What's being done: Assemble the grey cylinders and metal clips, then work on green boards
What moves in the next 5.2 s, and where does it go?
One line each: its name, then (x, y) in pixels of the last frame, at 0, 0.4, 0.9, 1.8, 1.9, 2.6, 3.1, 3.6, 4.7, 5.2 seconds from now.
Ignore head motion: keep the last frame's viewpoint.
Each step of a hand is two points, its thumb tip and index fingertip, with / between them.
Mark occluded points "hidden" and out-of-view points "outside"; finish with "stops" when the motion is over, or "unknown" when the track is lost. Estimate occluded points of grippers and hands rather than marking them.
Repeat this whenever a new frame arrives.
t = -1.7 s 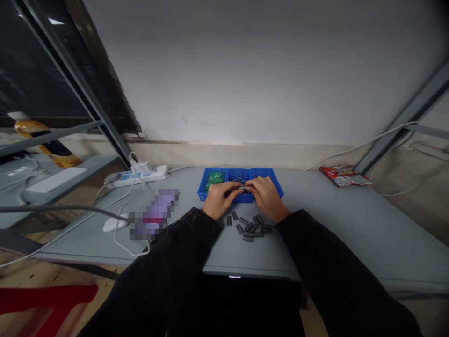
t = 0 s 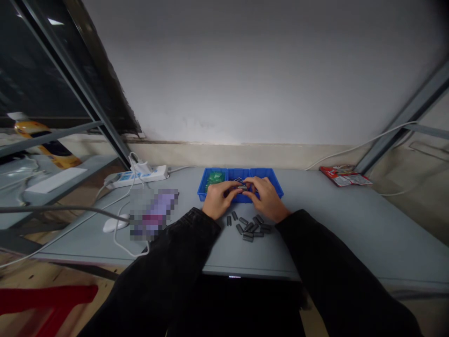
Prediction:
small grey cylinder: (243, 188) (244, 187) (243, 189) (243, 189) (242, 189) (243, 190) (243, 188) (242, 187) (254, 177) hidden
left hand: (242, 190)/(242, 186) (242, 190)/(242, 187) (242, 191)/(242, 187) (243, 193)/(244, 188) (243, 193)/(244, 189) (243, 194)/(244, 190) (241, 191)/(242, 187) (240, 190)/(242, 187) (240, 189)/(241, 189) (239, 212)/(243, 209)
right hand: (244, 190)/(243, 185) (244, 191)/(243, 186) (246, 189)/(244, 191) (244, 190)/(243, 191) (245, 191)/(243, 191) (245, 190)/(244, 193) (246, 191)/(243, 190) (245, 190)/(242, 186) (258, 178)/(255, 179) (273, 178)/(269, 175)

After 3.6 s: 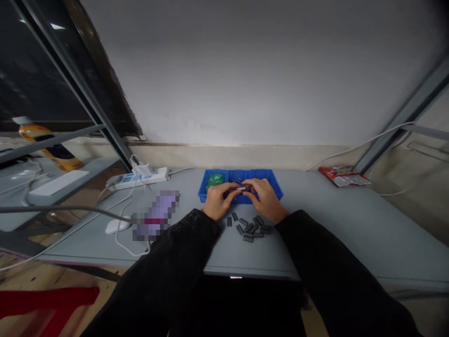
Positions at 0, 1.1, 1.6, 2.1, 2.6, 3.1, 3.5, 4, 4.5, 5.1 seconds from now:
small grey cylinder: (242, 188) (254, 178) hidden hidden hidden hidden hidden hidden hidden hidden
small grey cylinder: (235, 216) (235, 216) (235, 216) (235, 217) (237, 216) (243, 191) (248, 186) (243, 188) stops
left hand: (241, 191)/(242, 188) (240, 190)/(241, 190) (239, 213)/(243, 210) (238, 219)/(244, 215) (242, 216)/(242, 218) (241, 197)/(241, 194) (244, 190)/(247, 183) (241, 191)/(243, 187) stops
right hand: (245, 191)/(242, 187) (258, 179)/(255, 180) (273, 179)/(269, 176) (269, 177)/(264, 174) (264, 177)/(261, 177) (244, 192)/(246, 200) (251, 185)/(247, 186) (249, 187)/(245, 187) (247, 190)/(243, 187) (246, 191)/(244, 188)

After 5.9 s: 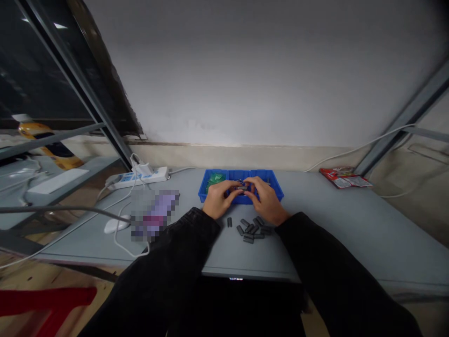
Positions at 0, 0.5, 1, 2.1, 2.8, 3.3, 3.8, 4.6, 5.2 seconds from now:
small grey cylinder: (243, 188) (244, 189) (243, 189) (253, 179) hidden hidden hidden hidden hidden
small grey cylinder: (229, 222) (229, 222) (229, 222) (229, 222) (229, 222) (232, 216) (248, 190) stops
left hand: (243, 191)/(242, 187) (243, 193)/(243, 188) (243, 192)/(243, 188) (241, 190)/(242, 188) (242, 218)/(241, 212) (236, 223)/(238, 213) (250, 196)/(249, 191) (244, 190)/(244, 188) (243, 190)/(244, 186)
right hand: (246, 191)/(243, 184) (247, 190)/(243, 188) (247, 191)/(244, 187) (259, 180)/(254, 180) (268, 180)/(263, 176) (261, 180)/(257, 181) (249, 191)/(246, 194) (250, 188)/(247, 188) (249, 189)/(246, 187)

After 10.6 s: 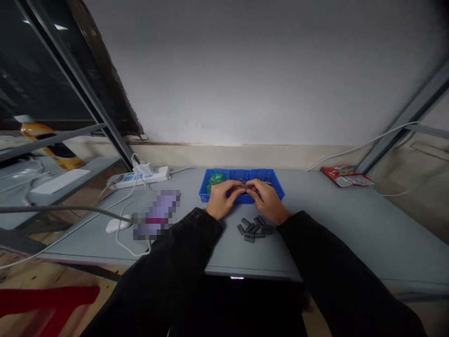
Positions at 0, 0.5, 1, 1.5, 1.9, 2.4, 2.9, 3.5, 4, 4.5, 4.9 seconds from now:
small grey cylinder: (246, 187) (246, 188) (247, 187) (273, 179) hidden hidden hidden hidden hidden hidden hidden
small grey cylinder: (246, 222) (246, 222) (246, 222) (246, 222) (246, 222) (246, 221) (250, 185) stops
left hand: (245, 190)/(244, 186) (245, 190)/(245, 187) (243, 189)/(244, 186) (252, 217)/(254, 212) (245, 223)/(249, 216) (247, 223)/(248, 221) (247, 187)/(249, 184) stops
right hand: (248, 190)/(245, 189) (247, 190)/(245, 189) (251, 186)/(248, 188) (273, 181)/(270, 180) (277, 179)/(271, 175) (265, 180)/(261, 181) (248, 188)/(247, 183) (252, 186)/(250, 190) stops

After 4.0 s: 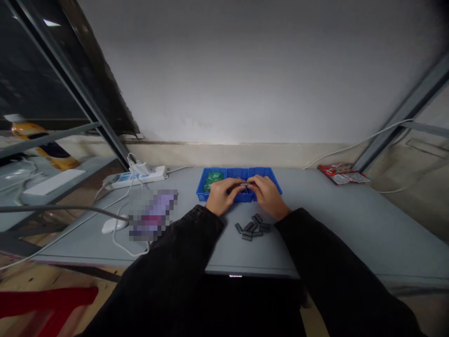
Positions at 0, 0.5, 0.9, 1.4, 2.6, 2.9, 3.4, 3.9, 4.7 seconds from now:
small grey cylinder: (245, 184) (245, 184) (246, 185) (245, 185) (244, 185) (245, 184) (244, 185) (265, 169) hidden
left hand: (244, 187)/(245, 183) (244, 187)/(245, 183) (245, 188)/(246, 184) (244, 187)/(245, 183) (243, 186)/(244, 183) (244, 187)/(245, 184) (244, 186)/(244, 183) (253, 202)/(255, 198) (256, 217)/(262, 215)
right hand: (249, 184)/(245, 186) (250, 184)/(246, 187) (250, 184)/(247, 187) (249, 185)/(247, 186) (248, 186)/(246, 183) (249, 185)/(246, 187) (247, 187)/(245, 184) (269, 172)/(266, 170) (266, 180)/(260, 179)

